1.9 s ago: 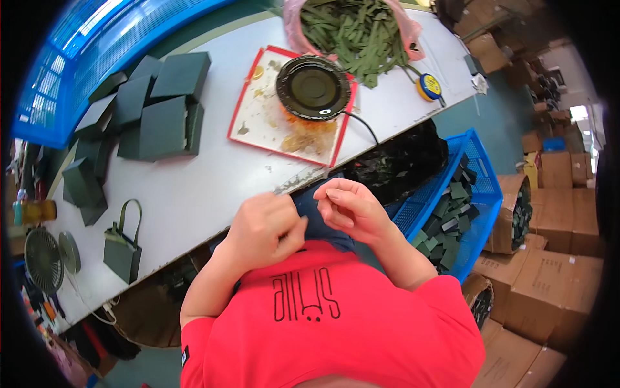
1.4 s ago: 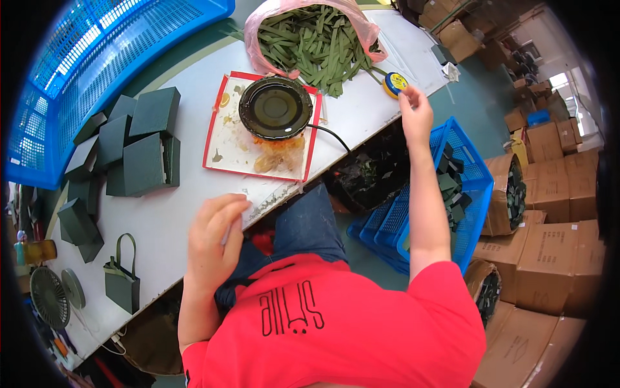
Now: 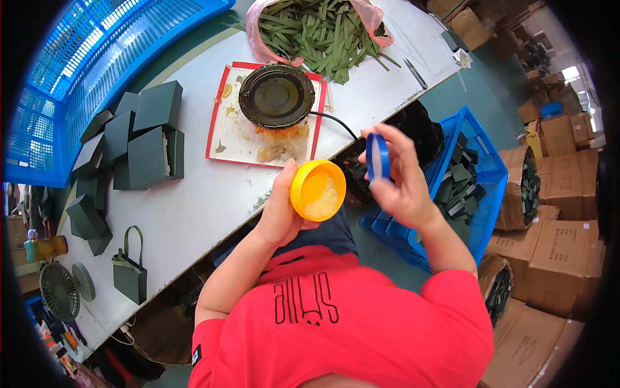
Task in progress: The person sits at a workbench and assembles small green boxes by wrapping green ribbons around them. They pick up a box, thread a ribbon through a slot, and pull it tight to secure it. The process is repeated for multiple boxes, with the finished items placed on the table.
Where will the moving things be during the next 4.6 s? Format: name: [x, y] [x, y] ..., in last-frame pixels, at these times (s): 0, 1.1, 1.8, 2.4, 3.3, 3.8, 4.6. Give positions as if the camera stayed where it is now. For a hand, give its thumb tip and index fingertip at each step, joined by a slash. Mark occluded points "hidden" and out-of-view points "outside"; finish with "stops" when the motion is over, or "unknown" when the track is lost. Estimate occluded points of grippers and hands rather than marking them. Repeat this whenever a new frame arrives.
small yellow jar: [318, 191] [312, 192] [322, 203] [322, 200] [337, 153] [398, 76] [399, 75]
blue jar lid with yellow label: [377, 158] [364, 163] [336, 204] [334, 199] [351, 147] [401, 71] [403, 70]
left hand: [285, 157]/[326, 165] [283, 178]/[308, 155] [301, 168]/[338, 182] [303, 164]/[339, 178] [305, 161]/[344, 169] [273, 215]/[285, 203] [171, 175]/[150, 135]
right hand: [366, 185]/[370, 134] [402, 139]/[348, 126] [327, 250]/[302, 199] [321, 251]/[303, 195] [338, 163]/[337, 117] [401, 63]/[410, 51] [370, 113]/[371, 115]

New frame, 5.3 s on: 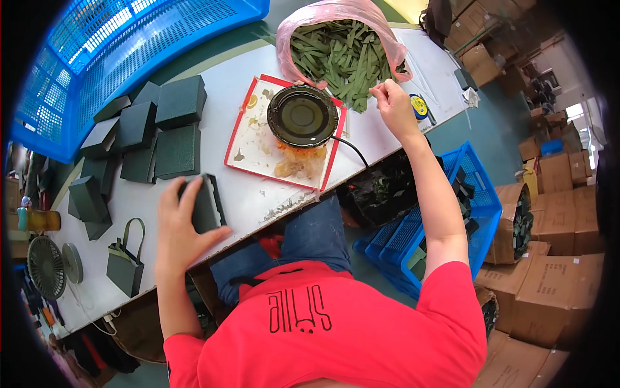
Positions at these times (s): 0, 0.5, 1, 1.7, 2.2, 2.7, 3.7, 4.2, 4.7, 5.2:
dark green box: [203, 205] [204, 206] [204, 206] [204, 206] [220, 207] [220, 207] [218, 207] [239, 224] [243, 226] [235, 219]
green ribbon: hidden hidden [363, 93] [381, 97] [331, 153] [328, 148] [325, 155] [265, 244] [271, 243] [268, 231]
right hand: [373, 91]/[377, 90] [362, 96]/[356, 91] [361, 94]/[360, 87] [386, 80]/[379, 75] [334, 153]/[330, 156] [333, 145]/[328, 150] [329, 155]/[330, 161] [262, 241]/[272, 244] [265, 242]/[276, 245] [274, 217]/[274, 209]

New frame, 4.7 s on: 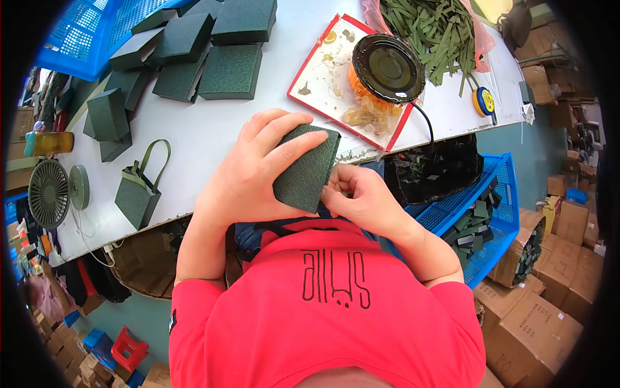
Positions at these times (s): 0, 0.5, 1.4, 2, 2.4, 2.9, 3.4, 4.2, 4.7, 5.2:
dark green box: [304, 168] [295, 159] [290, 166] [287, 171] [308, 176] [323, 181] [321, 179] [318, 187] [321, 192] [311, 183]
green ribbon: [323, 194] [329, 181] [356, 181] [368, 175] [383, 179] [379, 176] [378, 171] [365, 224] [362, 226] [364, 195]
left hand: [306, 199]/[324, 137] [307, 192]/[306, 125] unknown
right hand: [317, 192]/[327, 198] [337, 166]/[336, 157] [424, 156]/[409, 139] [406, 124]/[396, 126] [410, 108]/[400, 113] [408, 107]/[400, 115] [408, 103]/[404, 113] [349, 173]/[361, 185] [342, 179]/[353, 189] [368, 147]/[358, 144]

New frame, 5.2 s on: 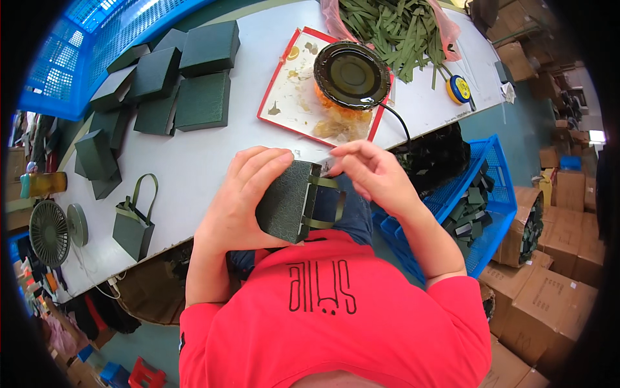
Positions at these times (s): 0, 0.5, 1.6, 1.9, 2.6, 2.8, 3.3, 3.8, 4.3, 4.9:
dark green box: [288, 201] [253, 203] [292, 208] [298, 210] [221, 176] [202, 166] [220, 172] [221, 173] [229, 173] [239, 174]
green ribbon: [341, 206] [241, 111] [360, 224] [346, 226] [224, 123] [174, 152] [226, 167] [225, 176] [233, 178] [243, 181]
green ribbon: hidden hidden hidden hidden [400, 75] [398, 73] [401, 79] [404, 83] [402, 95] [385, 119]
left hand: [295, 231]/[293, 155] [180, 179]/[272, 144] [294, 233]/[303, 174] [297, 238]/[312, 183] [201, 179]/[194, 175] [187, 178]/[174, 195] [239, 206]/[238, 168] [234, 204]/[231, 164] unknown
right hand: [341, 158]/[332, 155] [373, 157]/[366, 150] [316, 192]/[314, 190] [315, 195]/[318, 196] [409, 76]/[402, 72] [408, 77]/[404, 72] [403, 84]/[403, 74] [407, 81]/[404, 74] [416, 94]/[419, 78] [390, 120]/[384, 124]

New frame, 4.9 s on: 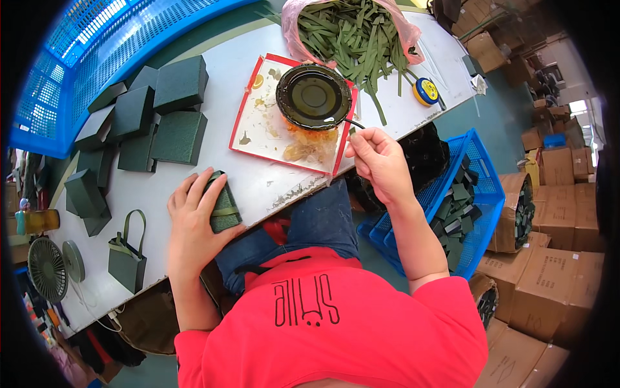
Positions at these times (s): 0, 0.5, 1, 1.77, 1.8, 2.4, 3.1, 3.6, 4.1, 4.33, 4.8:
dark green box: [219, 204] [222, 203] [224, 203] [253, 217] [254, 217] [243, 202] [229, 218] [233, 215] [237, 215] [238, 215] [245, 217]
green ribbon: [224, 210] [226, 211] [229, 212] [246, 233] [247, 234] [241, 221] [225, 237] [229, 232] [235, 232] [235, 232] [244, 234]
green ribbon: [351, 135] [337, 129] [339, 135] [281, 232] [281, 232] [287, 206] [304, 199] [308, 190] [309, 190] [312, 190] [315, 220]
right hand: [355, 135]/[351, 140] [339, 126]/[338, 134] [343, 133]/[345, 142] [274, 233]/[289, 236] [274, 234]/[290, 237] [301, 218]/[299, 211] [359, 168]/[346, 159] [354, 138]/[343, 142] [337, 128]/[334, 138] [335, 127]/[336, 138] [308, 181]/[309, 187]

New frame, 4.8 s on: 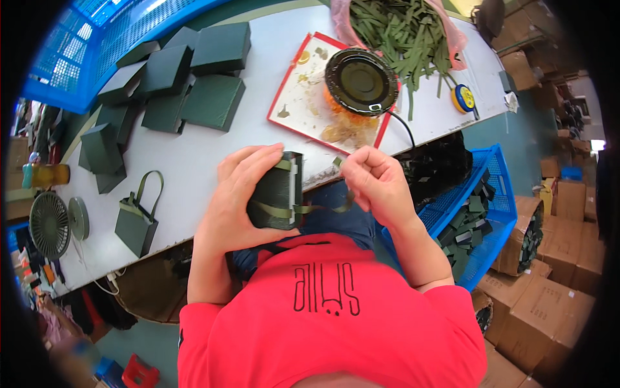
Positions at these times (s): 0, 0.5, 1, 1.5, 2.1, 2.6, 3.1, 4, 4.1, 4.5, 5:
dark green box: [274, 192] [284, 202] [289, 205] [251, 190] [130, 230] [125, 235] stops
dark green box: [212, 102] [212, 102] [212, 102] [212, 102] [212, 102] [212, 102] [221, 127] [207, 155] [208, 155] [211, 157] [226, 166]
green ribbon: [271, 210] [276, 219] [285, 223] [245, 208] [118, 215] [109, 231] stops
green ribbon: [343, 206] [332, 223] [327, 218] [312, 185] [136, 176] [131, 173] stops
green ribbon: [411, 104] [411, 104] [411, 104] [411, 104] [411, 104] [411, 104] [431, 90] [425, 87] [424, 88] [422, 90] [409, 106]
left hand: [287, 228]/[279, 154] [296, 238]/[293, 160] [292, 237]/[302, 170] [262, 222]/[246, 157] [133, 218]/[106, 208] [225, 132]/[211, 105] [232, 144]/[222, 109] [231, 162]/[205, 128] [231, 165]/[206, 128] [232, 169]/[211, 135] [238, 193]/[228, 136]
right hand: [345, 164]/[345, 170] [307, 178]/[317, 184] [311, 183]/[319, 195] [401, 132]/[400, 133] [415, 112]/[424, 120] [419, 111]/[424, 117] [421, 110]/[416, 105] [401, 91]/[405, 84] [405, 90]/[408, 82] [401, 94]/[398, 86] [402, 83]/[407, 78]

